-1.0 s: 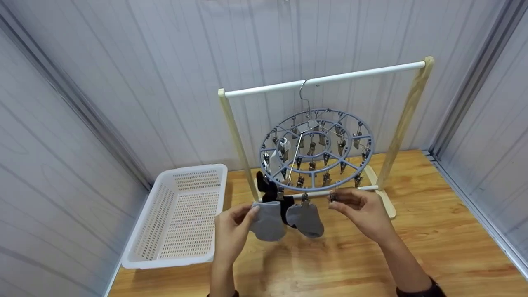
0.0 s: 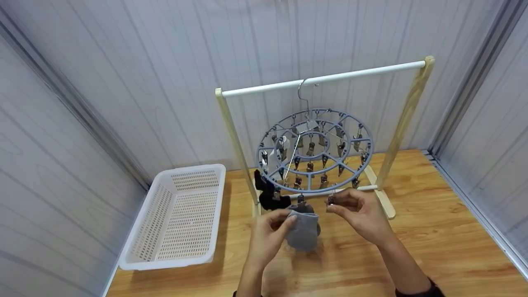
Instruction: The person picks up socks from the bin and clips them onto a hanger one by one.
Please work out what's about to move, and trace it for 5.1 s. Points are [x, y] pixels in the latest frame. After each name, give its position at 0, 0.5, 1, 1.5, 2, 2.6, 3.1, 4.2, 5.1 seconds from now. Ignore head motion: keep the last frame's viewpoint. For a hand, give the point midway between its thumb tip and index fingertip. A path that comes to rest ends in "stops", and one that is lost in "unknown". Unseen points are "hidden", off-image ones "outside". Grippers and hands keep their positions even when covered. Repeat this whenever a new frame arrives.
grey sock: [303, 231] [311, 235] [313, 237] [314, 237] [315, 236] [314, 236] [316, 234] [324, 224] [326, 219]
left hand: [294, 215] [304, 218] [307, 218] [310, 219] [309, 218] [308, 215] [307, 214] [279, 209] [270, 207]

